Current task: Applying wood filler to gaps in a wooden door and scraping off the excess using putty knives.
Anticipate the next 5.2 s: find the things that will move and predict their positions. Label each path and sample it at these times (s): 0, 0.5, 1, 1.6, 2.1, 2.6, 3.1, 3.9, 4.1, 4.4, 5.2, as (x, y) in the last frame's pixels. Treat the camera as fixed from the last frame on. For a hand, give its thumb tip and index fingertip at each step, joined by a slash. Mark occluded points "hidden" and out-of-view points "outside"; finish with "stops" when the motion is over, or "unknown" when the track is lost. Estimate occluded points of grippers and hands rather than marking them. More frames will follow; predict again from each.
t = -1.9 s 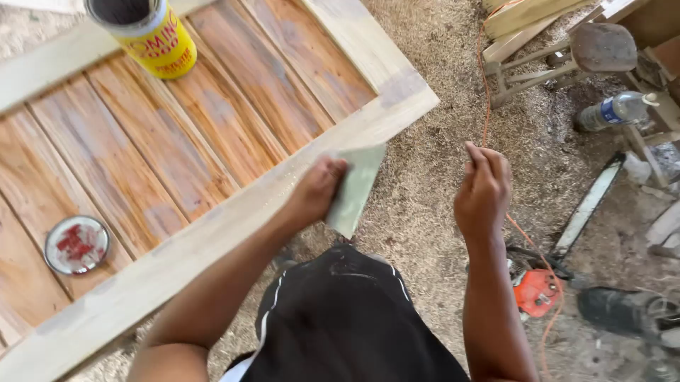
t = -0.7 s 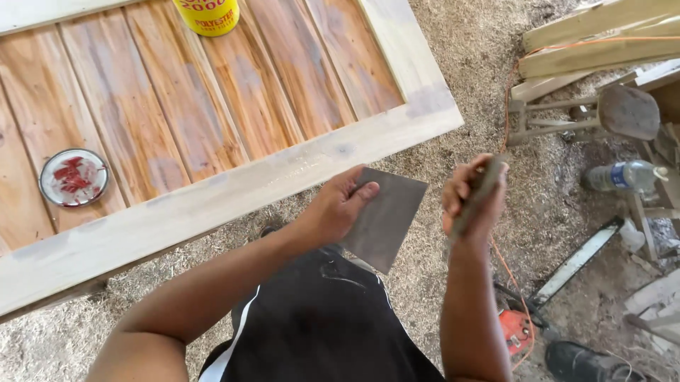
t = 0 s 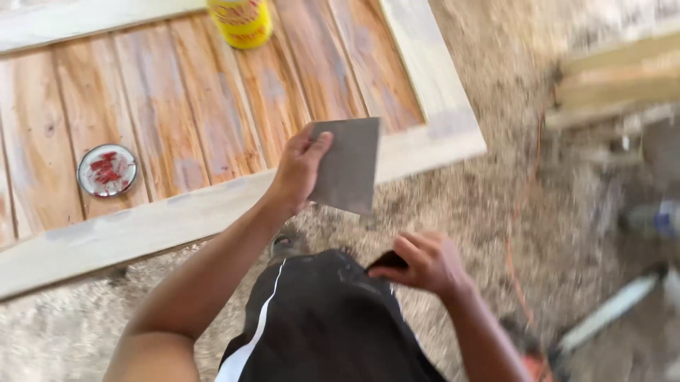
gray metal putty scraper: (345, 166) (270, 172) (183, 73) (194, 32) (217, 209) (221, 223) (220, 247) (233, 245) stops
dark metal putty scraper: (387, 262) (365, 98) (303, 35) (312, 74) (335, 196) (342, 229) (276, 217) (299, 211) (301, 208) (287, 213) (324, 211)
yellow can of filler: (241, 20) (241, 20) outside outside (250, 152) (247, 180) stops
wooden stir stick: hidden outside outside outside (292, 140) (308, 169) (260, 161) (286, 180) (286, 171) (280, 169) (297, 168)
left hand: (332, 132)/(342, 137) (251, 164)/(265, 163) (163, 69)/(188, 63) (171, 18)/(192, 23) (198, 201)/(215, 193) (204, 212)/(220, 209) (213, 244)/(210, 244) (227, 255)/(222, 257) (226, 252)/(217, 253) (224, 253)/(224, 251) (223, 253)/(217, 256)
right hand: (373, 273)/(404, 253) (365, 47)/(363, 76) (289, 13)/outside (268, 47)/(265, 38) (311, 171)/(315, 170) (315, 201)/(324, 174) (262, 158)/(273, 158) (301, 174)/(297, 160) (305, 167)/(299, 157) (290, 168)/(286, 158) (323, 163)/(318, 154)

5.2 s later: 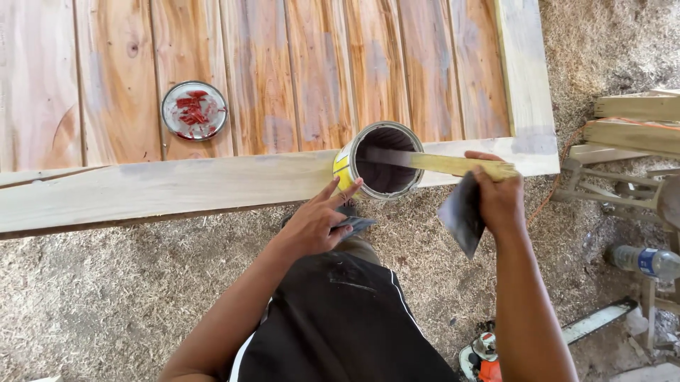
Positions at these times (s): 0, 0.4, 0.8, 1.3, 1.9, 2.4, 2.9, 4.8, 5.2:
gray metal putty scraper: (357, 225) (355, 225) (355, 224) (356, 223) (356, 224) (335, 210) (361, 163) (363, 155) (282, 192)
dark metal putty scraper: (462, 213) (419, 199) (454, 205) (446, 205) (444, 191) (535, 221) (670, 327) hidden (440, 198)
wooden stir stick: (440, 163) (405, 150) (408, 163) (406, 158) (416, 166) (463, 175) (549, 200) hidden (421, 150)
left hand: (348, 232)/(337, 232) (346, 232)/(335, 233) (348, 231)/(337, 232) (349, 231)/(333, 233) (352, 232)/(340, 233) (331, 206)/(337, 202) (348, 139)/(350, 156) (339, 134)/(350, 128) (252, 184)/(276, 175)
right hand: (478, 167)/(469, 156) (416, 150)/(408, 142) (420, 164)/(407, 159) (415, 162)/(403, 156) (439, 153)/(426, 154) (527, 183)/(515, 175) (671, 246)/(650, 220) unknown

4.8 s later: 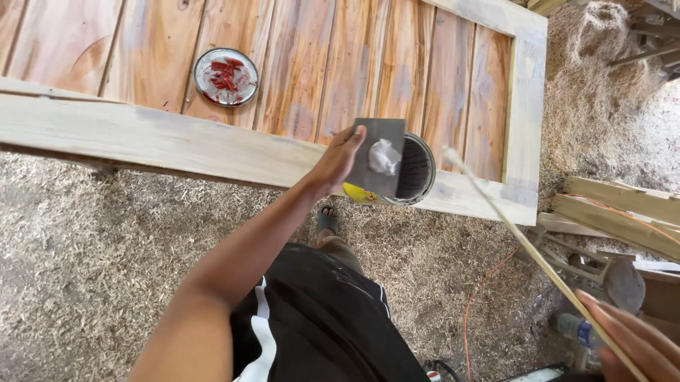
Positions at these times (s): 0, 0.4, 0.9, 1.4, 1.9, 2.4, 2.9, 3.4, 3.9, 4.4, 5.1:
gray metal putty scraper: (377, 156) (295, 170) (206, 181) (168, 108) (295, 139) (363, 187) (359, 195) (356, 194) (367, 161) (379, 157) (348, 183)
dark metal putty scraper: hidden (435, 214) (376, 211) (293, 131) (470, 240) (464, 199) (452, 212) (472, 232) (583, 313) (581, 306) (429, 207)
wooden stir stick: hidden (431, 165) (442, 163) (442, 163) (442, 163) (446, 156) (431, 173) (444, 190) (526, 218) (522, 218) (434, 167)
left hand: (362, 130)/(370, 129) (271, 153)/(292, 154) (168, 175)/(188, 168) (135, 92)/(157, 93) (290, 121)/(301, 129) (361, 173)/(380, 159) (359, 180)/(376, 164) (346, 171)/(365, 162) (354, 136)/(356, 155) (365, 130)/(375, 142) (334, 162)/(346, 164)

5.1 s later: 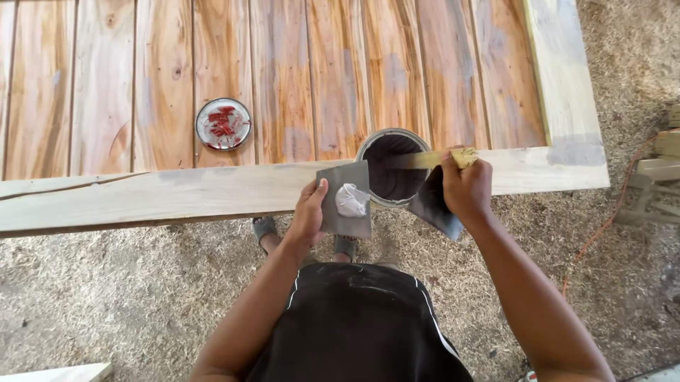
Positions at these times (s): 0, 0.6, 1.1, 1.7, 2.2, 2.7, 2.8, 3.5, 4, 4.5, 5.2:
gray metal putty scraper: (344, 198) (333, 190) (357, 161) (379, 155) (383, 144) (375, 145) (352, 154) (197, 198) (112, 185) (92, 171) (116, 160)
dark metal putty scraper: (433, 205) (489, 208) (626, 250) (618, 316) hidden hidden hidden (394, 208) (246, 124) (224, 128) (228, 119)
wooden stir stick: (430, 160) (445, 173) (536, 169) (530, 211) (498, 213) (569, 189) (554, 210) (431, 149) stops
left hand: (324, 181)/(338, 179) (310, 170)/(324, 169) (335, 142)/(342, 156) (350, 127)/(368, 127) (356, 116)/(374, 120) (350, 124)/(357, 120) (325, 135)/(337, 128) (160, 197)/(181, 184) (73, 186)/(99, 174) (55, 172)/(78, 163) (85, 154)/(107, 149)
right hand: (445, 154)/(444, 161) (491, 167)/(486, 182) (643, 180)/(640, 203) (637, 276)/(627, 246) (641, 288)/(635, 269) outside (665, 215)/(663, 204) (381, 154)/(367, 163) (248, 127)/(243, 120) (233, 127)/(222, 128) (232, 119)/(224, 118)

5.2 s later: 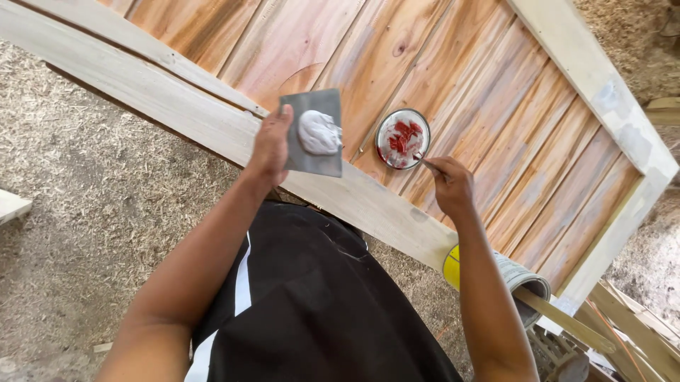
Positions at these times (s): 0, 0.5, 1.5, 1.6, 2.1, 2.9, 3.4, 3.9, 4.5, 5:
gray metal putty scraper: (312, 133) (421, 165) (429, 155) (433, 161) (423, 151) (384, 176) (285, 210) (105, 90) outside outside
dark metal putty scraper: (429, 164) (492, 169) (531, 195) (547, 177) (568, 174) (522, 164) (383, 179) (177, 82) outside outside
left hand: (287, 105)/(307, 110) (417, 132)/(425, 147) (418, 112)/(430, 131) (412, 113)/(428, 127) (390, 109)/(413, 117) (354, 134)/(371, 146) (226, 184)/(270, 195) (26, 45)/(84, 82) outside outside
right hand: (433, 168)/(426, 160) (479, 195)/(460, 176) (467, 237)/(455, 204) (487, 215)/(473, 177) (498, 205)/(488, 172) (460, 199)/(446, 167) (345, 235)/(311, 208) (161, 163)/(123, 129) outside outside

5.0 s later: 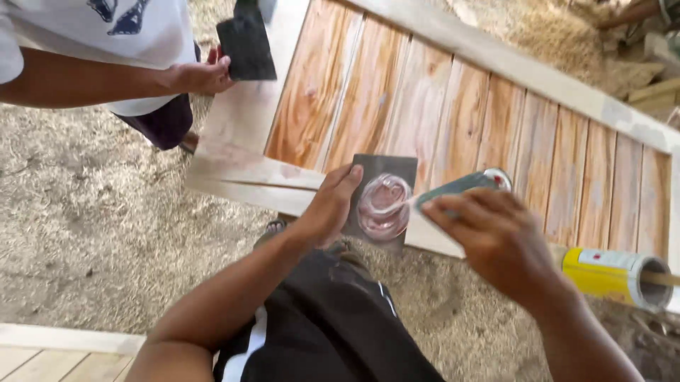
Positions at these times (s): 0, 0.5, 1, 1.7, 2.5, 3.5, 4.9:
gray metal putty scraper: (381, 198) (409, 214) (383, 204) (389, 199) (467, 169) (366, 186) (310, 179)
dark metal putty scraper: (457, 189) (467, 226) (480, 234) (444, 213) (470, 206) (431, 221) (373, 205)
left hand: (358, 162)/(376, 169) (392, 168)/(411, 179) (367, 160)/(379, 165) (378, 171)/(383, 186) (476, 145)/(469, 160) (362, 166)/(371, 172) (308, 174)/(307, 168)
right hand: (451, 226)/(429, 206) (437, 258)/(435, 248) (488, 262)/(473, 249) (459, 230)/(446, 207) (456, 229)/(437, 214) (434, 229)/(437, 214) (375, 220)/(367, 205)

